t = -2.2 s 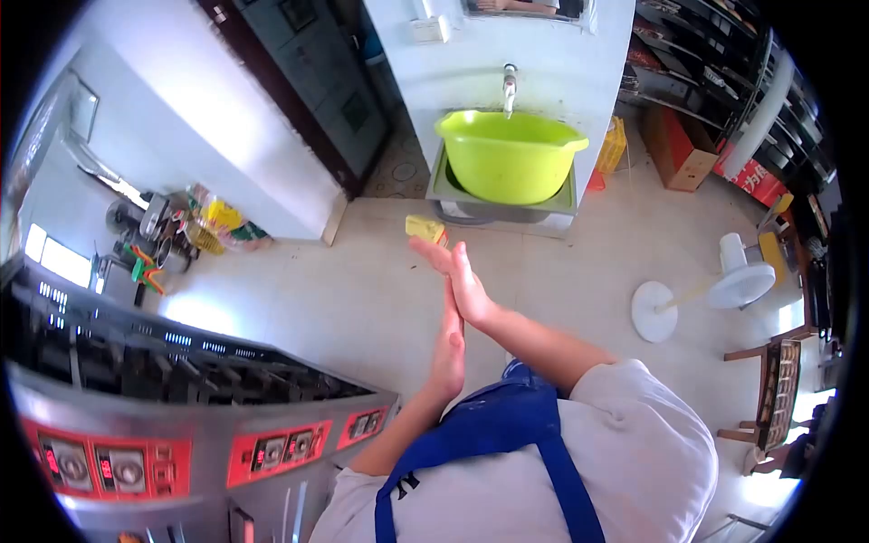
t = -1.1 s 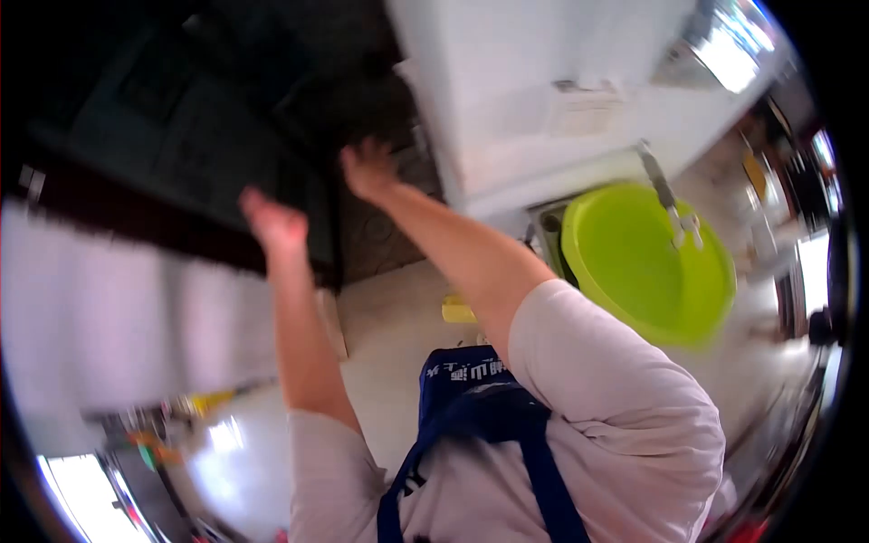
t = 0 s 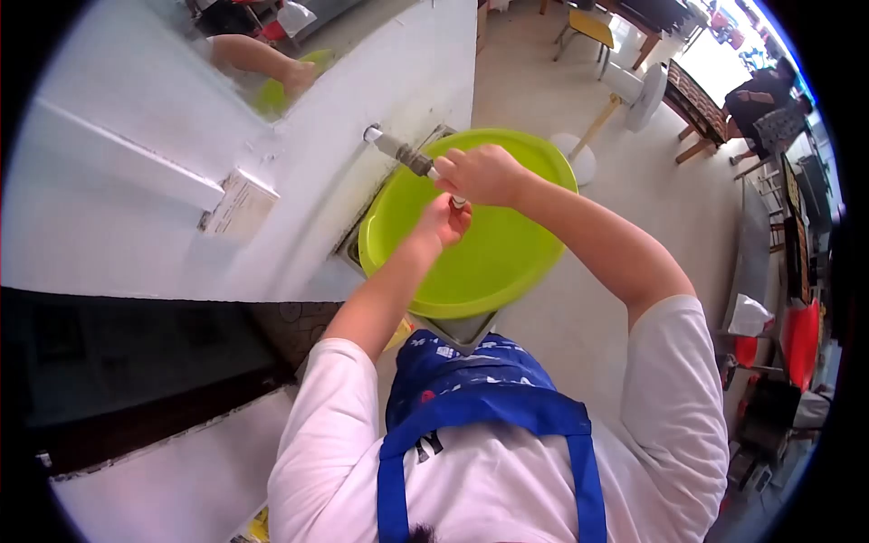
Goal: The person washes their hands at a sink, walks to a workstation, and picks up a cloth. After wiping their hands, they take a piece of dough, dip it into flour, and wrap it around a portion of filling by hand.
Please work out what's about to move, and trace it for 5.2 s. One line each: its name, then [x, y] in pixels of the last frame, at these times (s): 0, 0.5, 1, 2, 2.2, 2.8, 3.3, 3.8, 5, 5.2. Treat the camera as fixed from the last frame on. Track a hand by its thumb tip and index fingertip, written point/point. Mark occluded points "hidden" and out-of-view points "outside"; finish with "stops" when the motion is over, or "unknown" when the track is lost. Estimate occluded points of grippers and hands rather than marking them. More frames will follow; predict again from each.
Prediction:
left hand: [454, 188]/[460, 195] [472, 183]/[470, 197] [464, 201]/[479, 211] [460, 204]/[470, 211] [449, 192]/[458, 196] [468, 198]/[474, 204] [462, 192]/[467, 199] [446, 198]/[458, 200] [463, 228]/[463, 220] [465, 224]/[476, 221]
right hand: [445, 180]/[454, 166] [441, 184]/[450, 173] [467, 205]/[450, 213] [476, 197]/[462, 194] [449, 197]/[443, 200] [446, 204]/[456, 207] [451, 192]/[444, 198] [456, 179]/[448, 183] [450, 201]/[457, 205] [445, 200]/[444, 213]

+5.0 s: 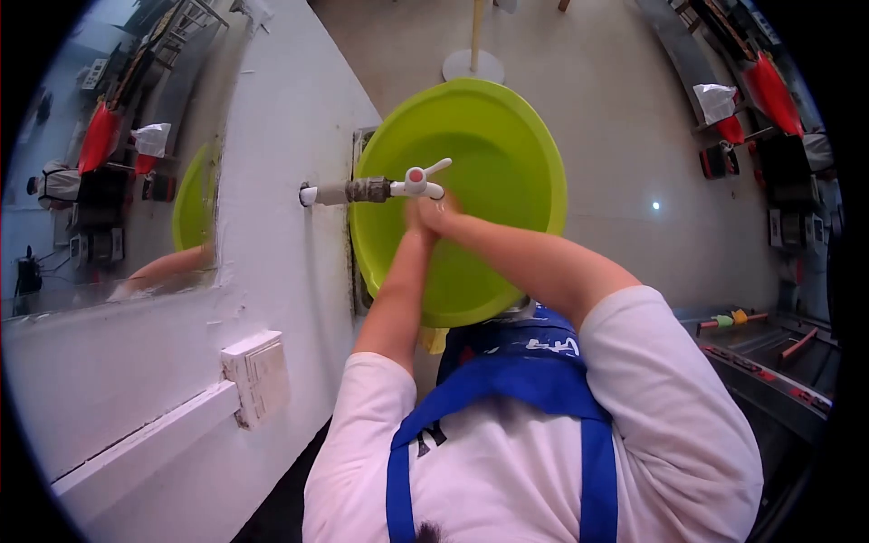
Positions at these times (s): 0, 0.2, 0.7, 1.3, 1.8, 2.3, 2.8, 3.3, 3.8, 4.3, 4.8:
left hand: [447, 207]/[441, 200] [451, 206]/[457, 195] [423, 181]/[439, 181] [419, 163]/[434, 166] [429, 169]/[443, 168] [461, 201]/[457, 200] [435, 215]/[433, 211] [451, 244]/[445, 235] [441, 263]/[438, 243] [487, 304]/[474, 285] [535, 328]/[565, 308]
right hand: [418, 192]/[425, 190] [414, 196]/[421, 208] [423, 143]/[412, 158] [426, 160]/[418, 170] [408, 210]/[425, 195] [450, 204]/[467, 190] [436, 197]/[451, 189] [471, 245]/[476, 242] [496, 262]/[498, 248] [511, 324]/[518, 307] [471, 142]/[452, 150]

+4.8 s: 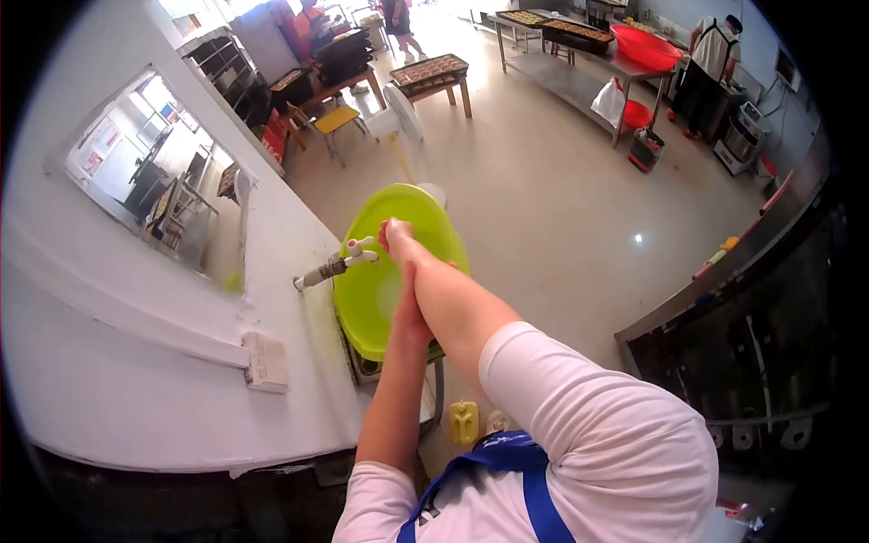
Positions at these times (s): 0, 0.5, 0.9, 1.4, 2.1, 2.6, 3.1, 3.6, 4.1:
left hand: [412, 264]/[441, 258] [397, 260]/[406, 259] [405, 272]/[406, 273] [564, 384]/[564, 359] outside unknown
right hand: [383, 222]/[376, 231] [374, 315]/[389, 314] [393, 282]/[402, 275] [629, 457]/[634, 452] unknown

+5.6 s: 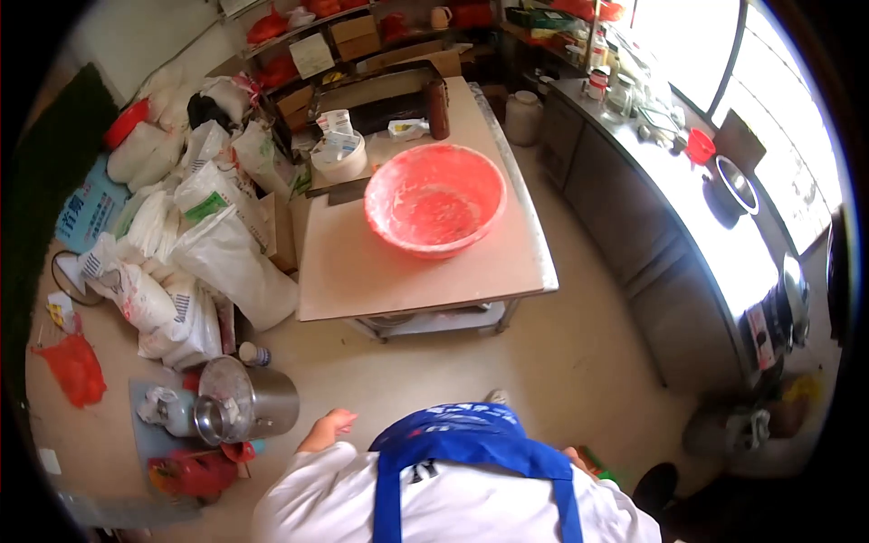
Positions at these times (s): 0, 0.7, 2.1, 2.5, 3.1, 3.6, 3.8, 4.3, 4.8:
yellow cloth: [156, 479] [156, 479] [156, 479] [156, 481] [151, 498] [137, 528] [135, 530] outside [108, 517]
left hand: [355, 413]/[352, 418] outside outside outside [136, 523]/[138, 519] [124, 530]/[125, 523] [116, 533]/[117, 524] [124, 526]/[123, 521] [99, 522]/[99, 515]
right hand: [550, 450]/[554, 457] [454, 417]/[457, 413] [188, 528]/[191, 526] [152, 499]/[151, 498] [127, 498]/[130, 500] [122, 532]/[117, 526] [122, 532]/[115, 526] outside/[119, 542] [103, 525]/[98, 519]

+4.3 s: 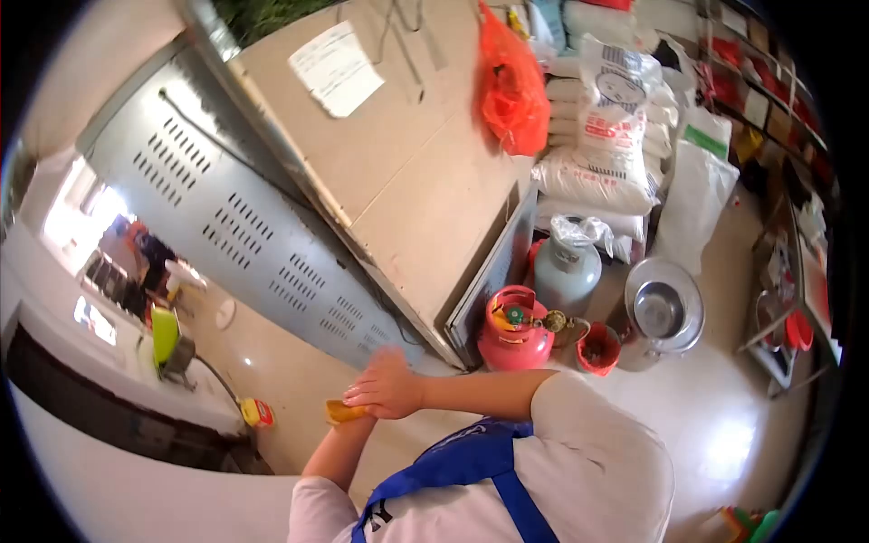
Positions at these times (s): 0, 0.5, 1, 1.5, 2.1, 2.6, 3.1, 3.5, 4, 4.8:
yellow cloth: [346, 410] [369, 315] [448, 293] [482, 325] [455, 307] [486, 383] [499, 309] hidden hidden hidden
left hand: [417, 365]/[417, 350] [368, 316]/[393, 297] [432, 304]/[469, 302] [528, 375]/[540, 352] [449, 314]/[479, 304] [443, 318]/[501, 327] [375, 429]/[376, 434] outside [248, 437]/[253, 441] [210, 348]/[211, 352]
right hand: [365, 410]/[349, 397] [405, 338]/[394, 306] [383, 209]/[376, 196] [439, 267]/[444, 263] [488, 325]/[494, 303] [498, 323]/[478, 319] [485, 304]/[485, 285] [404, 409]/[406, 404] [319, 385]/[327, 384] [247, 298]/[253, 300]

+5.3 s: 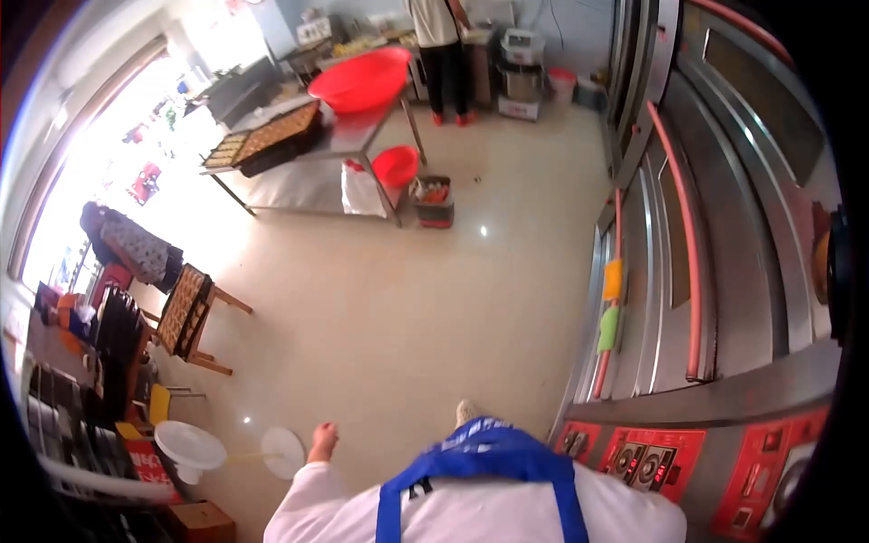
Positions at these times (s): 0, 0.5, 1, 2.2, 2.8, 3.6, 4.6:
clear plastic glove: hidden hidden hidden [264, 109] [264, 109] [264, 109] [299, 92]
left hand: [338, 424]/[338, 425] [383, 288]/[377, 303] [441, 139]/[441, 158] [417, 43]/[422, 44] [366, 61]/[364, 66] [312, 75]/[312, 78] [289, 72]/[286, 75]
right hand: [573, 474]/[576, 474] [534, 251]/[538, 253] [543, 180]/[547, 186] [418, 36]/[416, 38] [381, 34]/[380, 35] [290, 79]/[288, 80] [292, 70]/[289, 73]

